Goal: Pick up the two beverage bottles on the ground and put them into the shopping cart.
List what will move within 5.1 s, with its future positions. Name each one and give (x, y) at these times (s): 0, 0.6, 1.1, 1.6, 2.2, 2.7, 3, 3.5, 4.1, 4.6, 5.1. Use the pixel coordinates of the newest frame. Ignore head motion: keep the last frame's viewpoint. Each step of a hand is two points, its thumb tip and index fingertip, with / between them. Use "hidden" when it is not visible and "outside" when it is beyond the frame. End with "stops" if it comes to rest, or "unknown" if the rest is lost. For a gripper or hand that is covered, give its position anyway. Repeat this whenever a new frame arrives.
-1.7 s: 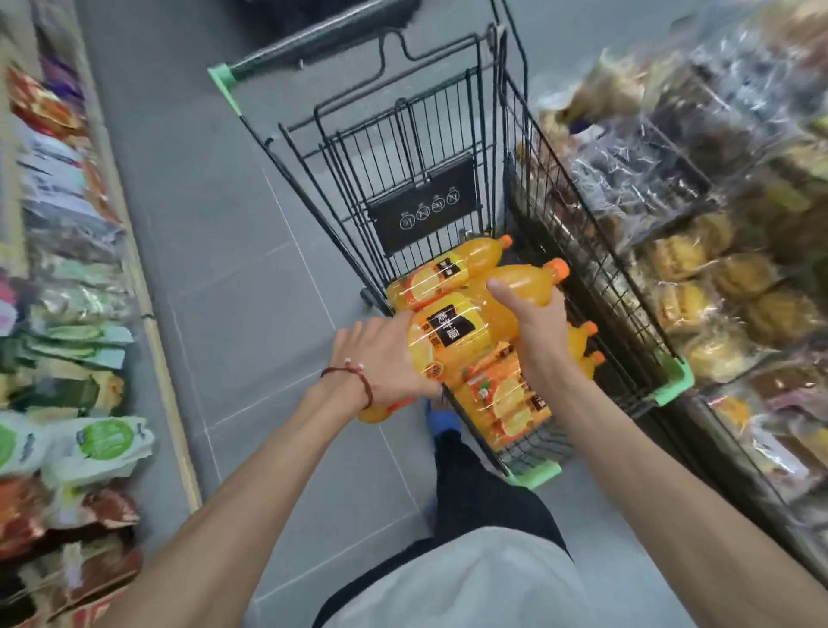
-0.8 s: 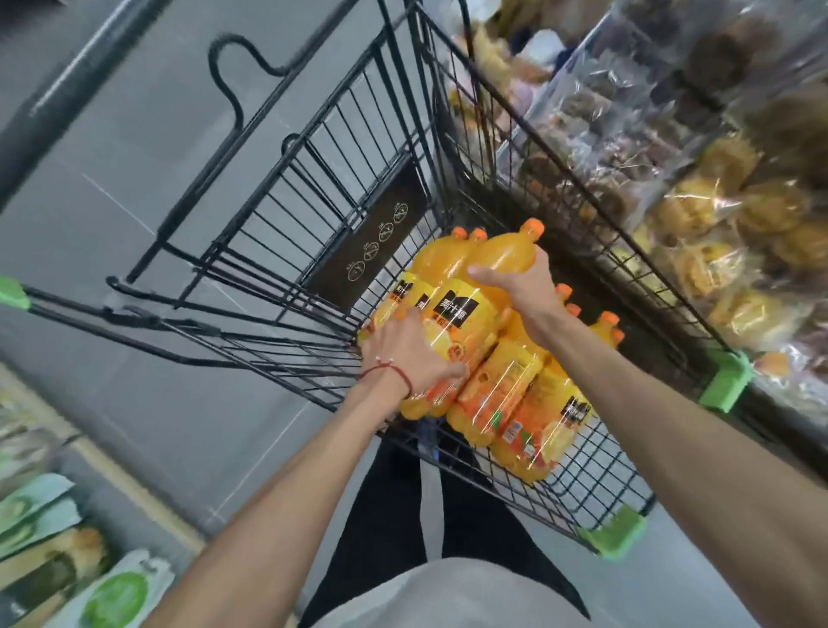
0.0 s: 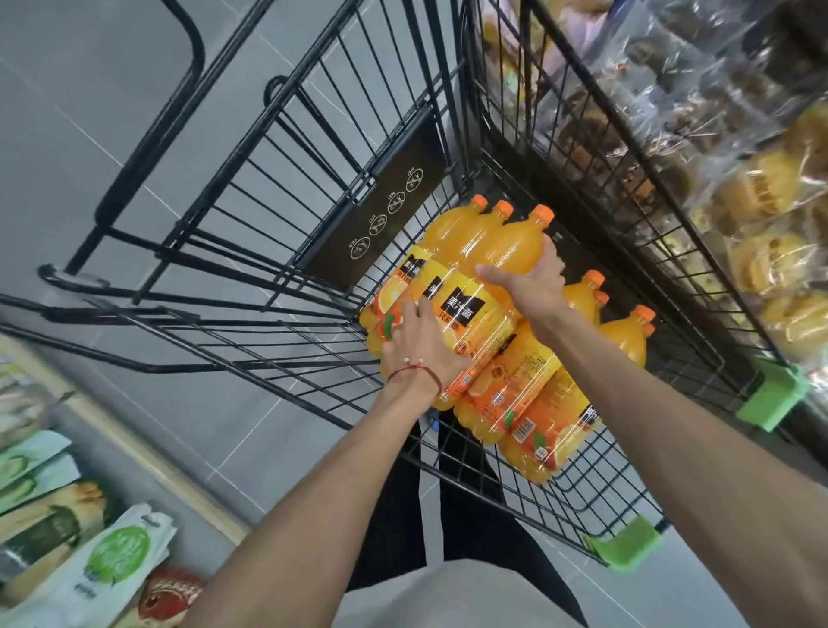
left hand: (474, 361)/(422, 300) (450, 375)/(453, 337) (518, 472)/(535, 435) outside outside outside outside outside outside outside outside
right hand: (474, 263)/(545, 234) (526, 331)/(539, 308) (603, 509)/(615, 484) outside outside outside outside outside outside outside outside

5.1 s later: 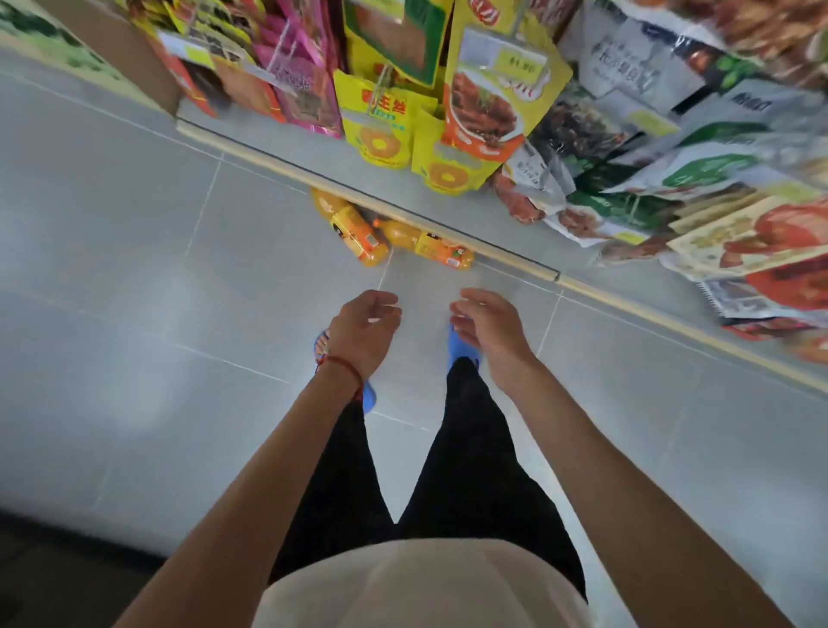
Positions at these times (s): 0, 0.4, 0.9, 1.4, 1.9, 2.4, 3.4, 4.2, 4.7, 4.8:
large orange juice bottle: (428, 245) (428, 245) (428, 245) (426, 243) (426, 242) (427, 246) (425, 252) (429, 261) (417, 277) (415, 283)
left hand: (390, 318)/(396, 307) (381, 303)/(385, 297) (393, 277)/(393, 270) (408, 248)/(403, 230) (410, 253)/(403, 229) (416, 250)/(403, 230) (418, 252)/(401, 231) (426, 245)/(402, 231) (419, 257)/(390, 243) (418, 261)/(387, 247)
right hand: (459, 305)/(458, 294) (433, 313)/(432, 304) (433, 286)/(442, 279) (433, 261)/(453, 246) (434, 260)/(462, 248) (434, 269)/(470, 262) (421, 280)/(440, 252) (426, 289)/(446, 261) (416, 309)/(439, 280) (416, 316)/(439, 285)

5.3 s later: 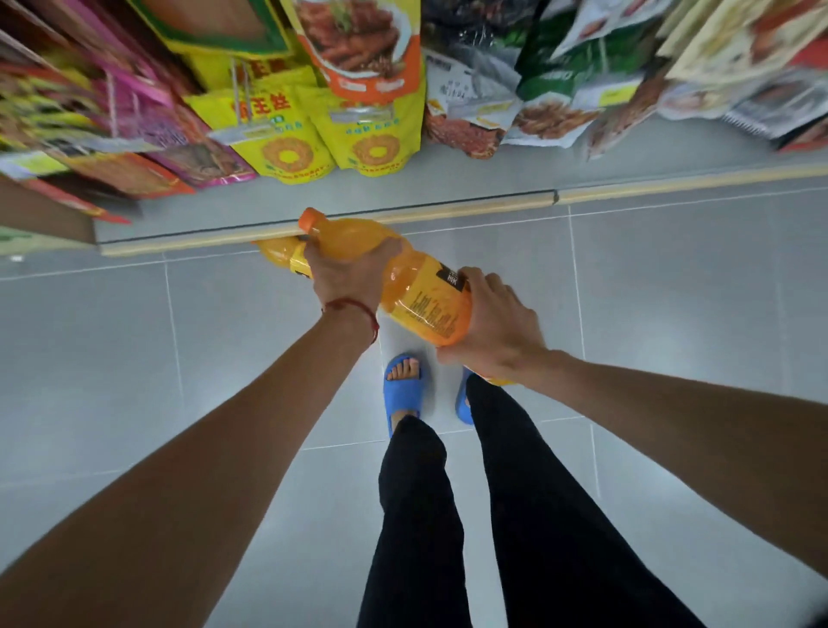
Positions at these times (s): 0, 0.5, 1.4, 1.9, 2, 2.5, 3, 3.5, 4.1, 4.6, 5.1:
large orange juice bottle: (414, 290) (559, 357) outside outside outside outside outside outside outside outside outside
left hand: (406, 234)/(332, 227) (611, 270)/(490, 183) outside outside outside outside outside outside outside outside outside
right hand: (434, 355)/(457, 280) (559, 488)/(638, 374) outside outside outside outside outside outside outside outside outside

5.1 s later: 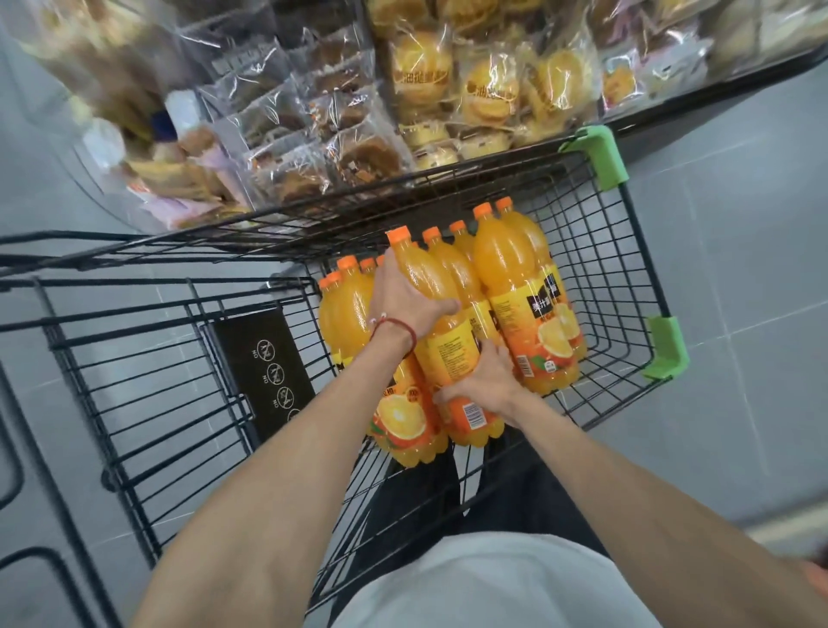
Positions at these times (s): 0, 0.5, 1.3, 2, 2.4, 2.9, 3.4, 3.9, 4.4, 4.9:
large orange juice bottle: (444, 339) (445, 342) (445, 345) (474, 376) (474, 376) hidden hidden hidden hidden hidden
left hand: (467, 300)/(387, 247) (465, 297)/(398, 262) (455, 319)/(405, 275) (741, 470)/(719, 403) outside outside outside outside outside outside
right hand: (431, 400)/(479, 339) (438, 393)/(481, 332) (460, 397)/(482, 338) (809, 502)/(807, 468) outside outside outside outside outside outside

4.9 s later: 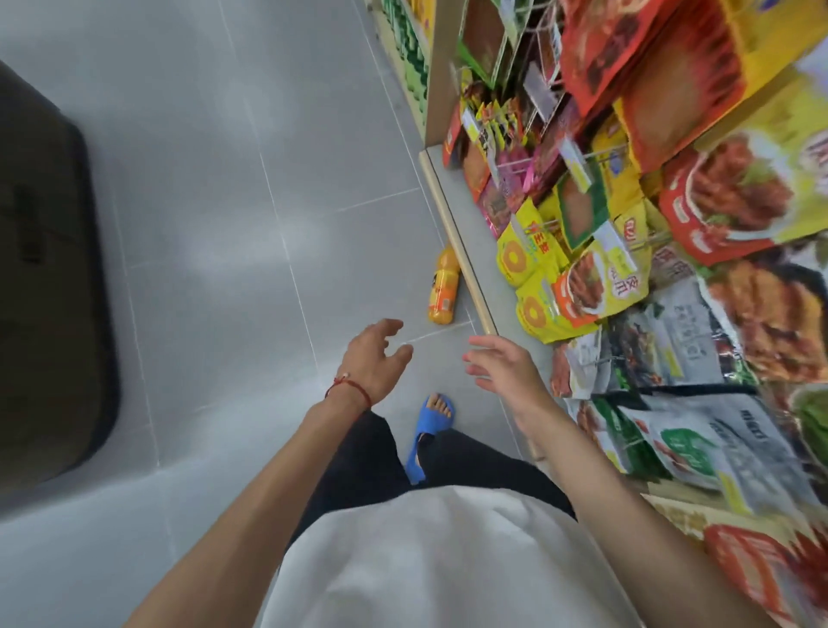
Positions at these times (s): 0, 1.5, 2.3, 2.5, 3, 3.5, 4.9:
large orange juice bottle: (445, 285) (445, 282) (446, 293) (437, 296) (421, 294) (401, 279) (383, 515)
left hand: (407, 346)/(400, 324) (415, 278)/(417, 277) (441, 266)/(428, 261) (443, 261)/(427, 258) (429, 254)/(409, 252) (417, 230)/(397, 225) (445, 547)/(468, 514)
right hand: (470, 357)/(467, 343) (428, 294)/(440, 293) (427, 292)/(455, 286) (422, 297)/(448, 287) (407, 295)/(435, 281) (381, 278)/(418, 267) (307, 519)/(378, 568)

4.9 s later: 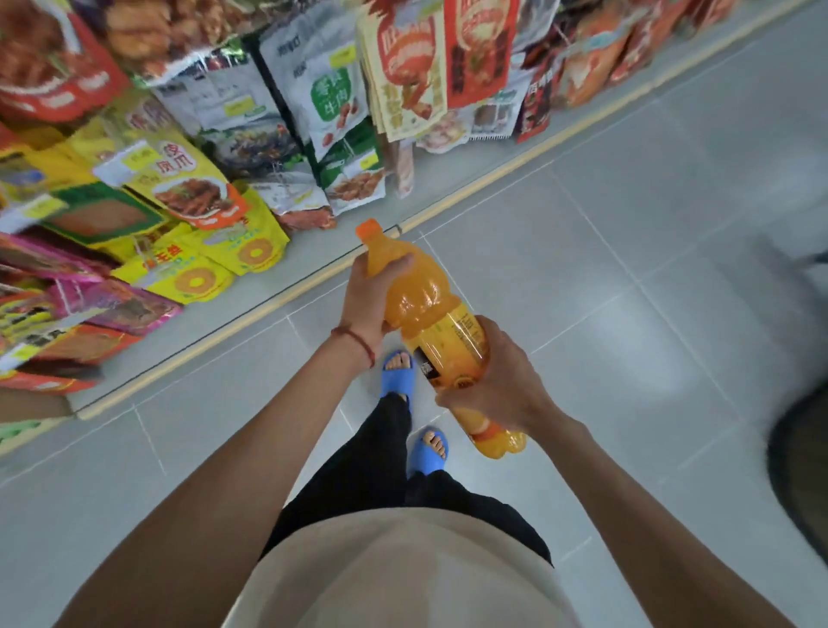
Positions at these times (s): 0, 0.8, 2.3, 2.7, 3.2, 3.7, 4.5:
large orange juice bottle: (440, 337) (650, 208) outside outside outside outside outside
left hand: (414, 257)/(396, 250) (671, 134)/(647, 135) outside outside outside outside outside
right hand: (436, 395)/(464, 320) (627, 242)/(666, 215) outside outside outside outside outside

